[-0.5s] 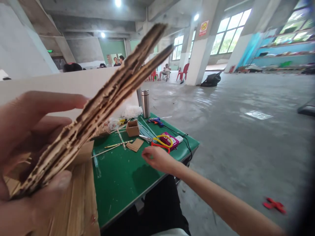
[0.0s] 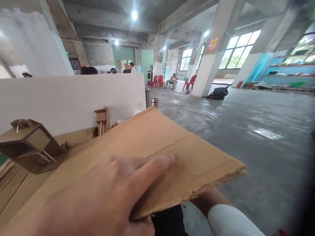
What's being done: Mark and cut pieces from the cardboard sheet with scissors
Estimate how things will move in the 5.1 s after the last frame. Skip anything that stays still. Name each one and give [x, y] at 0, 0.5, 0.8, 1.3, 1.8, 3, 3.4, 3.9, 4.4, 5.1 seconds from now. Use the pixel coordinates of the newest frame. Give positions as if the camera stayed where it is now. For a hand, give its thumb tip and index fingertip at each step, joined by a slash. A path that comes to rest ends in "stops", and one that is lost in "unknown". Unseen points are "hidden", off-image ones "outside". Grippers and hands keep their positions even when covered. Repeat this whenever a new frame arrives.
large cardboard sheet: [113, 164] [106, 188] [100, 184] stops
small rectangular cardboard piece: [190, 170] [168, 206] [161, 205] [157, 202] stops
yellow pencil with purple dots: hidden hidden [183, 140] [149, 168] [151, 166] [161, 152] [150, 170] [149, 172] [152, 172] [158, 171]
left hand: [146, 194]/[174, 157] [162, 218]/[178, 205] [162, 214]/[170, 204] [160, 203]/[160, 205] [162, 203]/[159, 203] [166, 213]/[163, 196] [164, 207]/[160, 200] [163, 209]/[163, 204] [165, 212]/[162, 204] [164, 215]/[162, 203]

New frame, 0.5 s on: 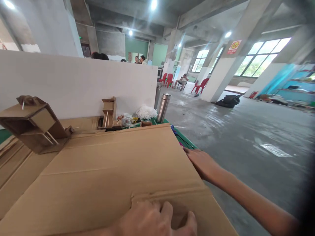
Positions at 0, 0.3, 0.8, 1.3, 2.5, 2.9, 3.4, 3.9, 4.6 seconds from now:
large cardboard sheet: [108, 180] [101, 175] stops
small rectangular cardboard piece: [177, 213] [165, 208] [159, 203] stops
yellow pencil with purple dots: hidden [198, 143] [157, 167] [159, 165] [171, 153] [157, 169] [155, 171] [158, 171] [164, 171]
left hand: [169, 225]/[189, 214] [166, 218]/[175, 209] [163, 205]/[162, 207] [165, 206]/[161, 204] [168, 217]/[166, 198] [166, 210]/[163, 201] [165, 212]/[165, 206] [167, 215]/[164, 206] [166, 218]/[163, 205]
right hand: [184, 159]/[182, 157] [196, 150]/[205, 155] [139, 164]/[138, 184] [136, 164]/[140, 180] [155, 150]/[154, 162] [132, 173]/[142, 182] [132, 176]/[141, 183] [135, 176]/[146, 183] [142, 175]/[152, 183]

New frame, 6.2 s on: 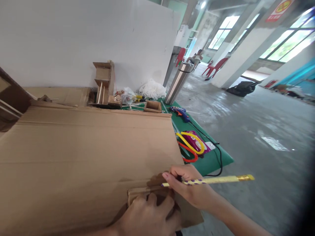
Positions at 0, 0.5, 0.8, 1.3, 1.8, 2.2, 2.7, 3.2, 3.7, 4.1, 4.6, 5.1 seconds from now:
large cardboard sheet: [86, 165] [86, 165] [86, 165] [86, 165] [86, 165] [86, 165] [86, 165] [81, 188] [79, 185] [77, 180] [80, 180] [69, 198]
small rectangular cardboard piece: [165, 207] [165, 207] [165, 207] [164, 207] [165, 206] [164, 215] [118, 156] [112, 152] [114, 165] [113, 169] [110, 174] [110, 174]
yellow pencil with purple dots: [204, 181] [211, 187] [215, 189] [215, 189] [222, 195] [207, 183] [204, 181] [183, 141] [158, 124] [174, 114] [166, 118] [148, 130]
small open cardboard box: [153, 107] [153, 107] [153, 107] [153, 107] [153, 107] [153, 107] [153, 107] [153, 107] [150, 110] [168, 99] [160, 107] [160, 107]
left hand: [175, 231]/[172, 209] [176, 227]/[174, 207] [177, 224]/[173, 208] [177, 232]/[174, 208] [178, 229]/[175, 206] [173, 232]/[177, 223] [104, 170]/[129, 159] [122, 151]/[121, 143] [121, 167]/[122, 149] [120, 171]/[123, 153] [113, 135]/[110, 130] [104, 144]/[99, 141]
right hand: [163, 174]/[179, 186] [167, 175]/[182, 189] [169, 176]/[185, 190] [171, 175]/[186, 191] [183, 169]/[179, 175] [193, 161]/[190, 151] [194, 157]/[191, 146] [173, 128]/[171, 121] [154, 115]/[153, 111] [172, 102]/[172, 99] [163, 109]/[163, 107] [134, 119]/[136, 120]

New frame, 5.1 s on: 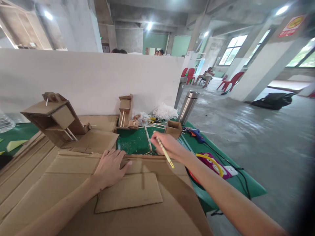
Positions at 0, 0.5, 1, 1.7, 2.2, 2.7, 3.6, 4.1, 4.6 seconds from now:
large cardboard sheet: [106, 203] [105, 214] [104, 211] [105, 189] [108, 183] stops
yellow pencil with purple dots: [164, 151] [146, 156] [148, 160] [196, 211] [191, 207] [194, 211] [199, 211] stops
thin wooden stick: hidden hidden hidden [165, 199] [163, 192] [160, 194] [163, 195] stops
left hand: [130, 161]/[125, 158] [131, 165]/[126, 163] [131, 162]/[127, 160] [127, 136]/[124, 135] [156, 195]/[159, 201] [156, 196]/[160, 198] [156, 195]/[160, 199] [155, 196]/[159, 200] [155, 195]/[161, 198]
right hand: [153, 141]/[154, 142] [134, 154]/[136, 157] [142, 151]/[140, 152] [191, 199]/[183, 203] [188, 194]/[175, 194] [186, 193]/[172, 192] [192, 196]/[182, 195] [190, 195]/[182, 196] [189, 194]/[183, 196]

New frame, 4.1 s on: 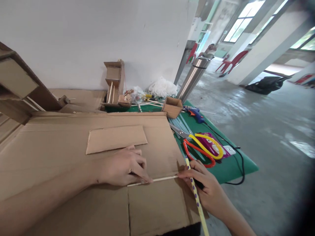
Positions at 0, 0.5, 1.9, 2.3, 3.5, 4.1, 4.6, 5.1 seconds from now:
yellow pencil with purple dots: [196, 195] [197, 196] [213, 201] [152, 221] [177, 216] [179, 222] [189, 206] [166, 227]
left hand: [147, 183]/[151, 186] [147, 181]/[154, 184] [147, 186]/[151, 187] [146, 189]/[150, 190] [146, 186]/[150, 190] [147, 187]/[151, 189] [141, 181]/[151, 191] [142, 183]/[151, 191]
right hand: [187, 178]/[177, 179] [186, 177]/[179, 179] [197, 187]/[188, 189] [154, 225]/[138, 220] [155, 188]/[155, 209] [169, 202]/[165, 219] [176, 191]/[172, 182] [159, 213]/[155, 223]

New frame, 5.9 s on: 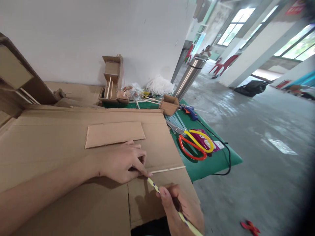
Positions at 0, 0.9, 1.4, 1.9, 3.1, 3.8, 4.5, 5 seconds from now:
yellow pencil with purple dots: [174, 208] [169, 209] [169, 208] [170, 207] [169, 210] [183, 207] [176, 209] [216, 206]
right hand: [161, 189]/[157, 200] [164, 199]/[160, 206] [160, 196]/[156, 202] [161, 194]/[157, 201] [157, 193]/[154, 201] [170, 188]/[167, 199] [163, 190]/[162, 202] [196, 180]/[193, 189]

